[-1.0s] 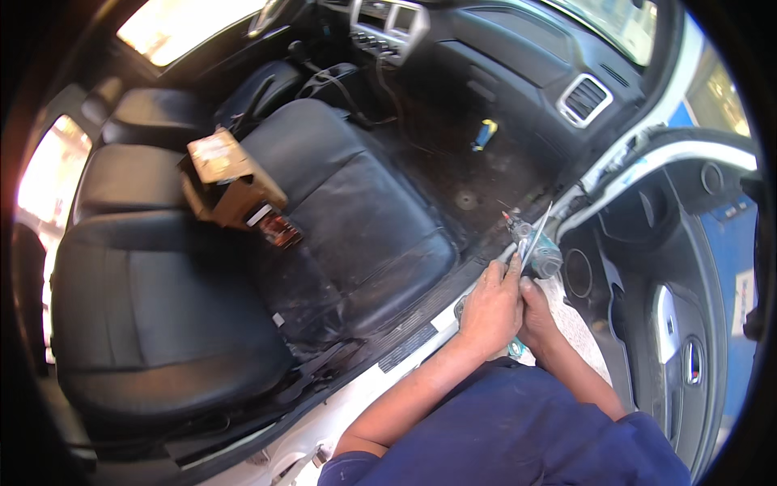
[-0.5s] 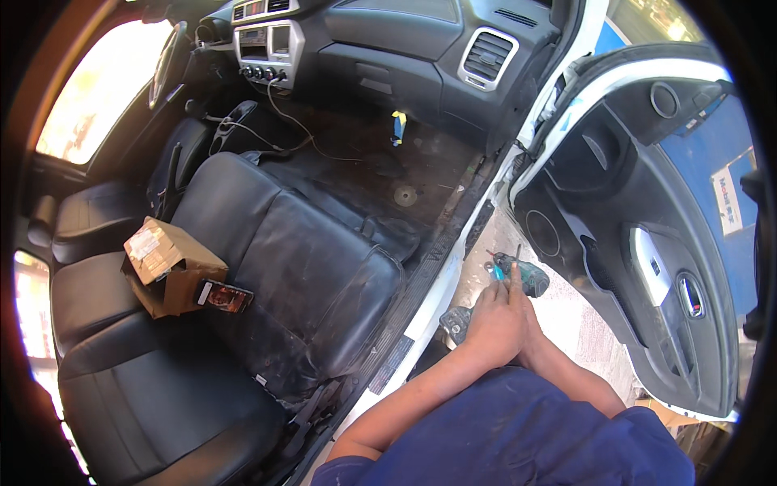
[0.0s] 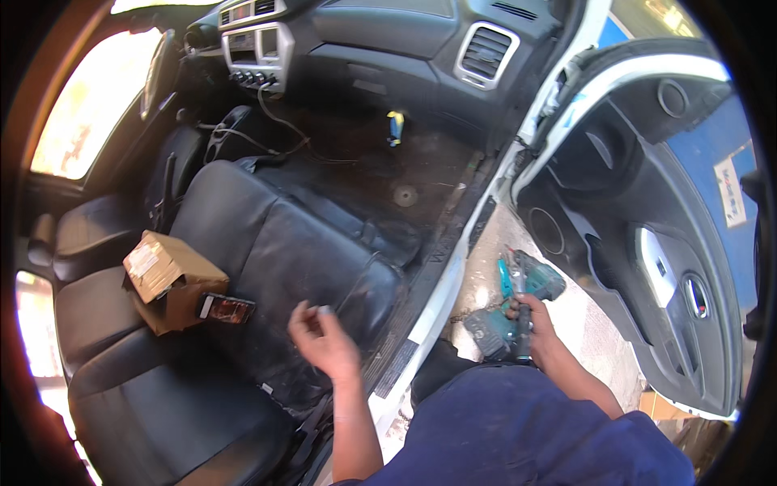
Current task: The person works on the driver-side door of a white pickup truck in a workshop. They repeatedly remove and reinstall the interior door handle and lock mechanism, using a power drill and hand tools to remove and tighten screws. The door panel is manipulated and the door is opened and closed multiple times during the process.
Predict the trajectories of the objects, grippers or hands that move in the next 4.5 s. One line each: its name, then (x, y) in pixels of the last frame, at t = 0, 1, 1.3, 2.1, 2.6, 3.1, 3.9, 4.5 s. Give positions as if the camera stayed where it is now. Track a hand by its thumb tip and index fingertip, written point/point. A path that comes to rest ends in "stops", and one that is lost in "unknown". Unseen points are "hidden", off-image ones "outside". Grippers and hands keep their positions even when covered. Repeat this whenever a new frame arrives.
teal cordless drill with hand tools: (517, 306) (550, 357) (571, 396) (688, 427) hidden hidden hidden (582, 477)
black smartphone: (227, 310) (242, 333) (310, 380) (392, 452) outside outside outside outside
white truck door with gray inner panel: (649, 249) (649, 249) (649, 249) (649, 249) (649, 249) (666, 293) (631, 428) (383, 464)
left hand: (323, 311)/(307, 305) (263, 315)/(236, 330) (339, 358)/(290, 365) (421, 431)/(375, 429) (428, 478)/(392, 481) outside outside outside
right hand: (519, 293)/(517, 303) (551, 346)/(549, 349) (581, 384)/(577, 386) (697, 419)/(697, 416) (731, 360)/(732, 359) (728, 334)/(729, 334) (633, 457)/(639, 447) (575, 477)/(576, 474)

